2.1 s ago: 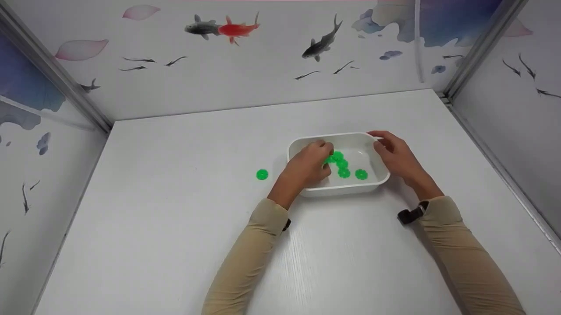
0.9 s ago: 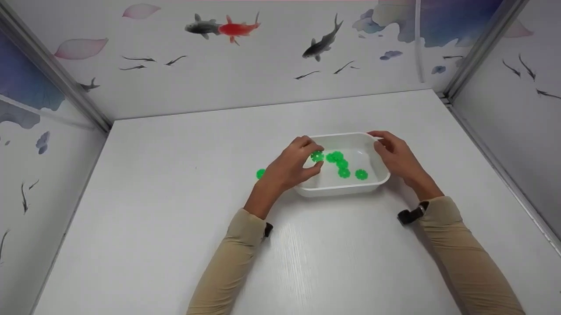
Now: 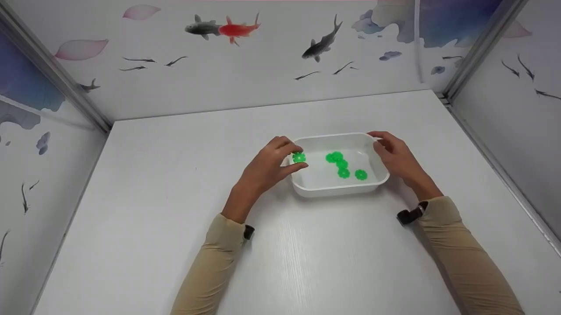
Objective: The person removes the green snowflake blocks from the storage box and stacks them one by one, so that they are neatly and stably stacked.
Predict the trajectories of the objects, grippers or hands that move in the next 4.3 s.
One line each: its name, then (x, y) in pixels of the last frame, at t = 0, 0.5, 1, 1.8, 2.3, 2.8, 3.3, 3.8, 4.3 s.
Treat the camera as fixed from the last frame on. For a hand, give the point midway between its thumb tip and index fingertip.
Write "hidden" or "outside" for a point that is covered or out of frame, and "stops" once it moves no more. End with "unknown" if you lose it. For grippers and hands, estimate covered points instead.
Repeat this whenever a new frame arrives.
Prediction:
green snowflake block: (299, 157) (281, 158) (267, 160) (260, 168) (262, 172) stops
left hand: (307, 162) (290, 161) (276, 163) (270, 171) (271, 175) stops

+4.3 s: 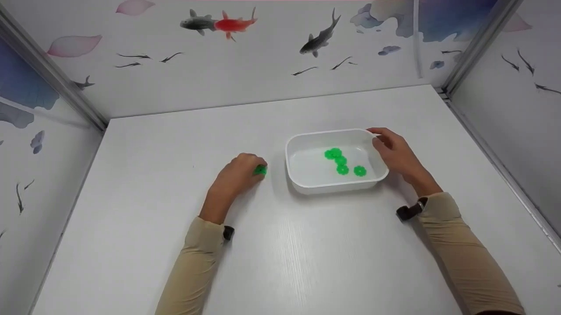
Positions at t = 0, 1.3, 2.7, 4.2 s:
left hand: (270, 173) (269, 173) (270, 172) (326, 156)

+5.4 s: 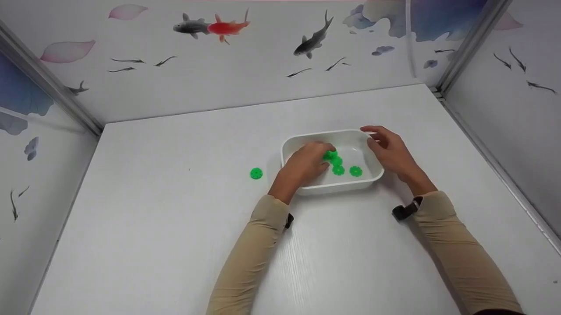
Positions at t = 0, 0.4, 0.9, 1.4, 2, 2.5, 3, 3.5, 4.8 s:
green snowflake block: (332, 155) (332, 157) (329, 158) (329, 158) (329, 160) (329, 158) (324, 157) (316, 161) (298, 167)
left hand: (334, 159) (336, 159) (336, 161) (336, 162) (336, 160) (338, 159) (333, 160) (325, 163) (305, 170)

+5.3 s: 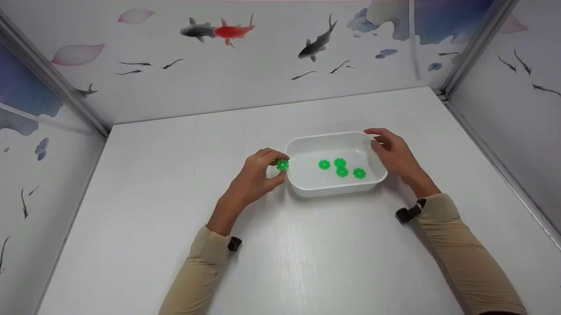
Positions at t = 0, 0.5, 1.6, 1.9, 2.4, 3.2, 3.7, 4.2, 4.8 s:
green snowflake block: (282, 164) (260, 165) (259, 174) stops
left hand: (290, 167) (269, 167) (269, 176) (268, 175) (268, 175) (269, 176) (272, 170) (283, 156) (310, 156)

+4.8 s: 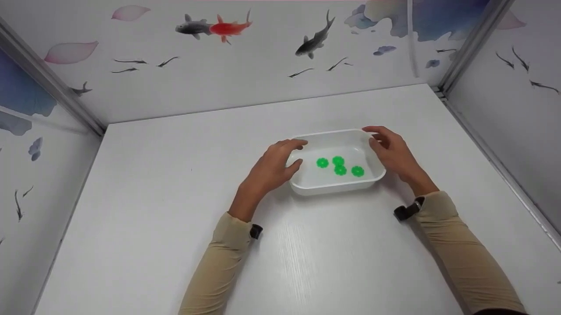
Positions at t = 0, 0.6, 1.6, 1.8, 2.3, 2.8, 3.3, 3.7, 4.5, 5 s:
left hand: (308, 154) (327, 157) (331, 164) (331, 165) (330, 167) (329, 168) (332, 166) (330, 169) (332, 168) (337, 164)

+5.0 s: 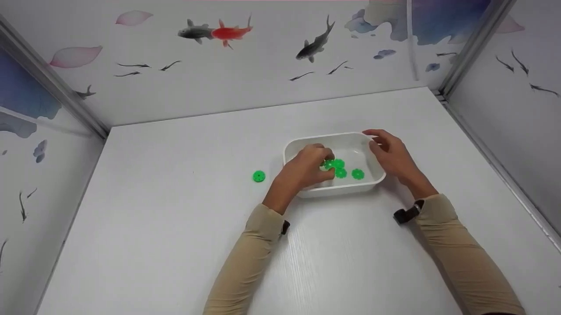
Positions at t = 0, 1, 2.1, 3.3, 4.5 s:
green snowflake block: (328, 164) (303, 159) (267, 164) (259, 172) (258, 175)
left hand: (337, 167) (312, 161) (276, 167) (267, 176) (267, 177)

